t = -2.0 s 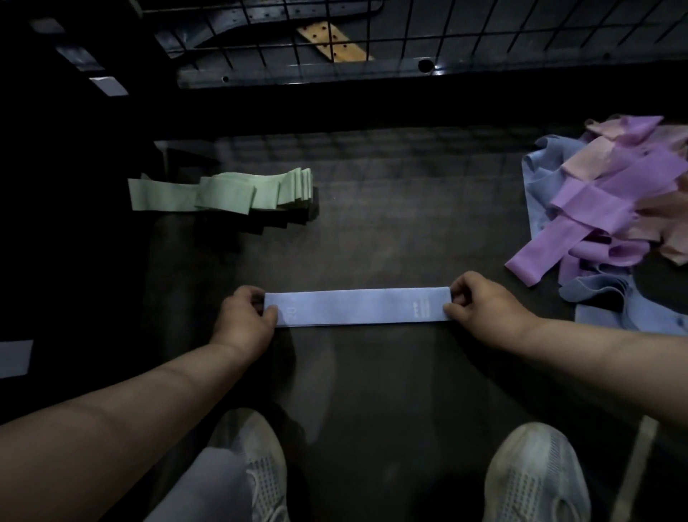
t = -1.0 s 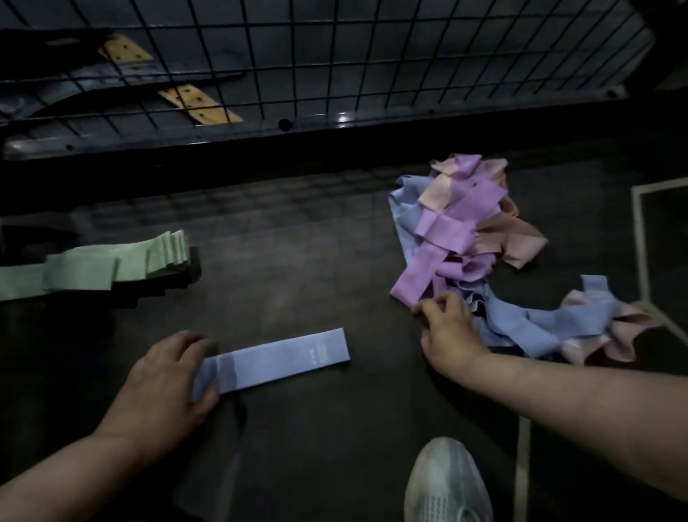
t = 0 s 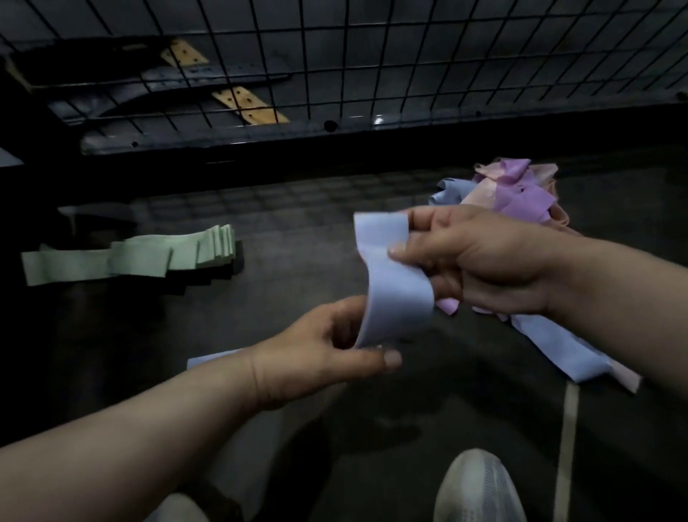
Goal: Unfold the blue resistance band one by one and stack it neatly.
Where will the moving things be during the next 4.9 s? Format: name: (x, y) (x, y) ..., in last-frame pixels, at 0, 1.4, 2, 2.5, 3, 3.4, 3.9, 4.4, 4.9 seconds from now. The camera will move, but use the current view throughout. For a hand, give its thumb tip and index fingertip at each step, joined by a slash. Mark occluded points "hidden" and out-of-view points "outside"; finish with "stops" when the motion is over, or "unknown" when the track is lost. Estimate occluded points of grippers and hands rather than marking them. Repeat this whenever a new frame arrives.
blue resistance band: (396, 288) (287, 359) (286, 360) (288, 360) (285, 361) (282, 360) (299, 352) (307, 352) (285, 361)
left hand: (391, 362)/(400, 316) (202, 370)/(200, 353) (204, 382)/(187, 343) (208, 405)/(209, 361) (210, 397)/(208, 348) (197, 371)/(183, 358) (225, 359)/(208, 333) (251, 385)/(247, 333) (221, 402)/(214, 347)
right hand: (391, 255)/(367, 238) (378, 355)/(379, 338) (367, 360)/(373, 323) (368, 362)/(355, 324) (366, 372)/(355, 318) (376, 338)/(386, 346) (443, 319)/(441, 298) (398, 380)/(395, 320) (376, 371)/(379, 318)

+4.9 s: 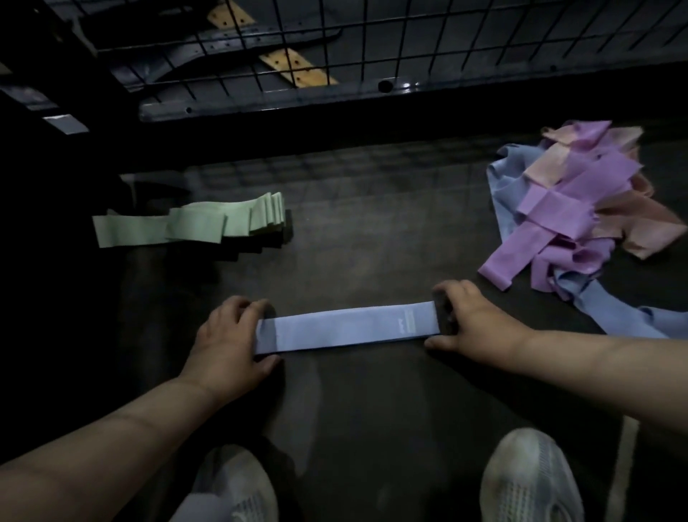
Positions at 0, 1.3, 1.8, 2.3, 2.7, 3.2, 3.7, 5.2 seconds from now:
blue resistance band: (346, 327) (333, 327) (338, 325) (379, 317) stops
blue resistance band: (570, 284) (570, 284) (570, 284) (570, 284) (570, 290) (557, 299) (556, 318) (415, 205)
left hand: (275, 364)/(267, 312) (296, 348)/(289, 320) (289, 348)/(285, 319) (326, 339)/(313, 315) (396, 325)/(387, 297) (423, 330)/(412, 306) (483, 321)/(482, 304) (376, 284)/(374, 277)
right hand: (427, 344)/(431, 292) (388, 341)/(380, 303) (390, 335)/(380, 292) (563, 315)/(592, 286) (544, 304)/(580, 289) (535, 316)/(552, 275) (554, 296)/(544, 290) (467, 108)/(457, 151)

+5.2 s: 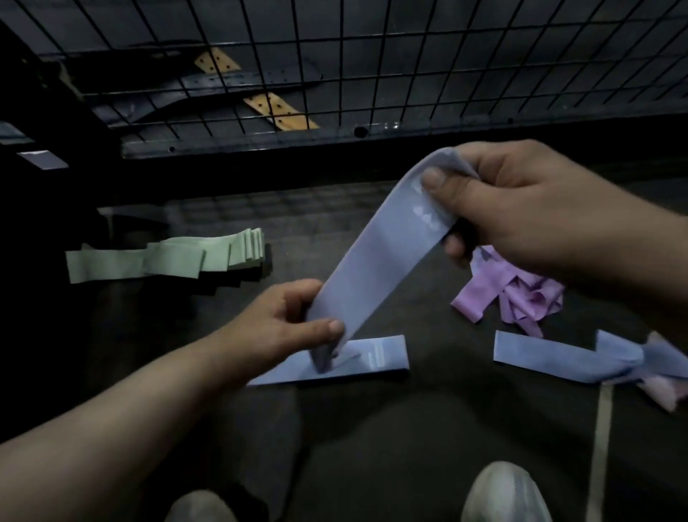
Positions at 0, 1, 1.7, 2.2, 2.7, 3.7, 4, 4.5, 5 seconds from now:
blue resistance band: (382, 253) (315, 359) (317, 359) (315, 360) (315, 360) (331, 358) stops
blue resistance band: (570, 361) (570, 361) (570, 361) (570, 361) (570, 361) (570, 361) (591, 362) (540, 383) (428, 348)
left hand: (347, 326)/(347, 317) (230, 364)/(224, 366) (242, 396)/(238, 340) (223, 362)/(203, 345) (234, 374)/(211, 343) (284, 377)/(280, 350) (358, 370)/(354, 340) (470, 381)/(487, 314) (405, 337)/(439, 388)
right hand: (423, 172)/(416, 208) (392, 348)/(401, 335) (396, 376)/(395, 331) (394, 338)/(411, 338) (385, 362)/(401, 330) (493, 362)/(494, 337) (498, 354)/(516, 338) (526, 364)/(500, 359) (460, 279)/(443, 267)

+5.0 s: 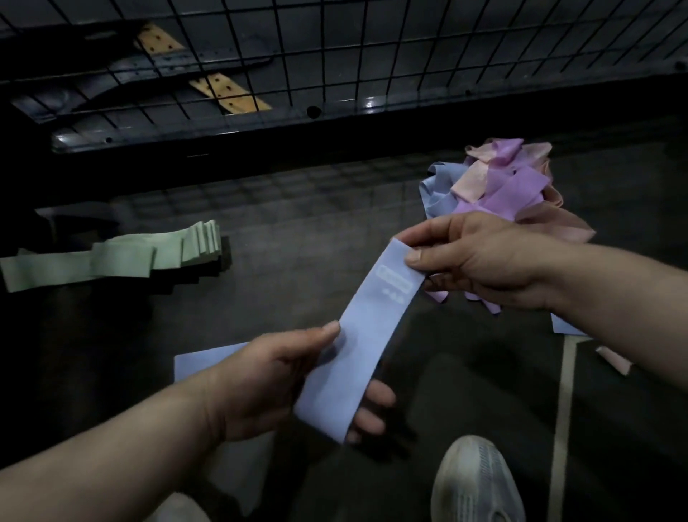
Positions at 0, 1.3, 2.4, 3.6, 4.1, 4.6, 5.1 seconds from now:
blue resistance band: (362, 336) (272, 352) (277, 354) (274, 355) (276, 354) (289, 350) (289, 350)
left hand: (347, 325)/(389, 374) (190, 363)/(177, 367) (233, 385)/(234, 345) (183, 368)/(173, 361) (220, 398)/(224, 351) (241, 377)/(233, 345) (361, 313)/(351, 290)
right hand: (408, 260)/(391, 249) (363, 338)/(360, 317) (325, 367)/(312, 319) (366, 339)/(378, 341) (346, 359)/(337, 316) (404, 293)/(404, 266) (450, 244)/(452, 236)

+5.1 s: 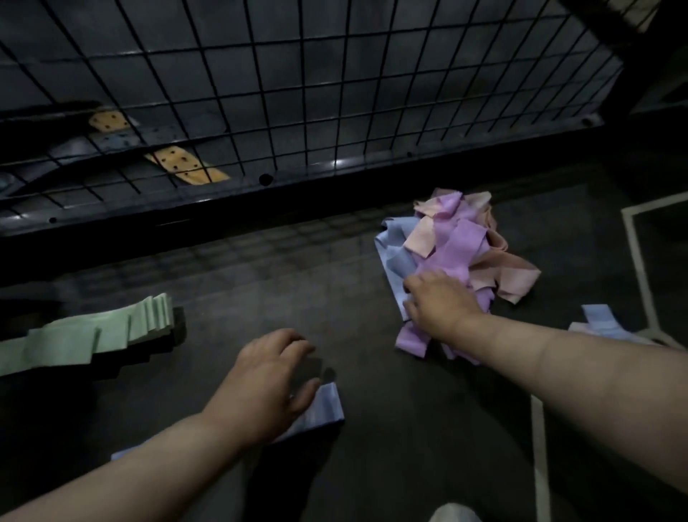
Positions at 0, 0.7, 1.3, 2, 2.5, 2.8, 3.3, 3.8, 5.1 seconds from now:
blue resistance band: (394, 248) (407, 256) (390, 258) (347, 280) (335, 268) (325, 275) (326, 272) (318, 264) (232, 438)
left hand: (318, 384)/(309, 356) (413, 317)/(403, 283) (395, 276)/(382, 260) (355, 310)/(335, 281) (350, 306)/(323, 263) (311, 294)/(316, 253) (306, 273)/(315, 230) (288, 269)/(315, 206) (120, 473)/(115, 458)
right hand: (406, 297)/(408, 288) (418, 262)/(426, 257) (433, 238)/(404, 213) (385, 270)/(377, 263) (361, 258)/(352, 219) (345, 273)/(336, 243) (316, 262)/(308, 215) (299, 232)/(291, 192) (317, 406)/(328, 392)

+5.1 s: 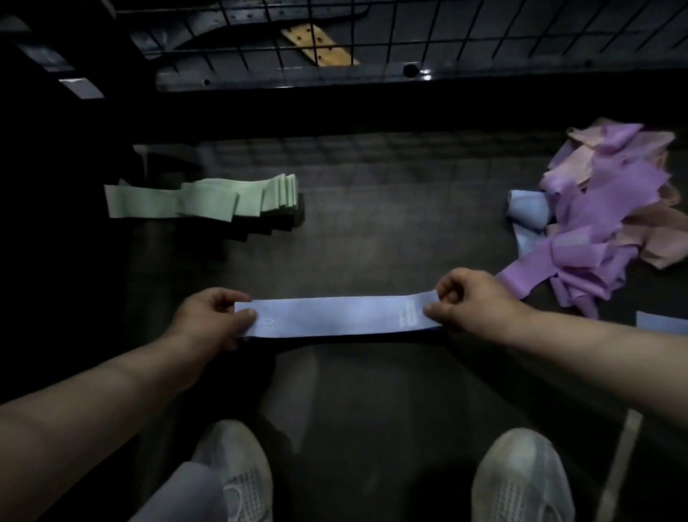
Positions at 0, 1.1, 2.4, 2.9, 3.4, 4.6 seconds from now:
left hand: (253, 314)/(249, 302) (266, 354)/(270, 301) (253, 308)/(245, 310) (264, 344)/(271, 301) (289, 342)/(293, 304) (266, 296)/(246, 282)
right hand: (425, 309)/(438, 299) (415, 334)/(408, 291) (432, 313)/(443, 316) (418, 328)/(411, 290) (393, 337)/(389, 292) (429, 297)/(448, 282)

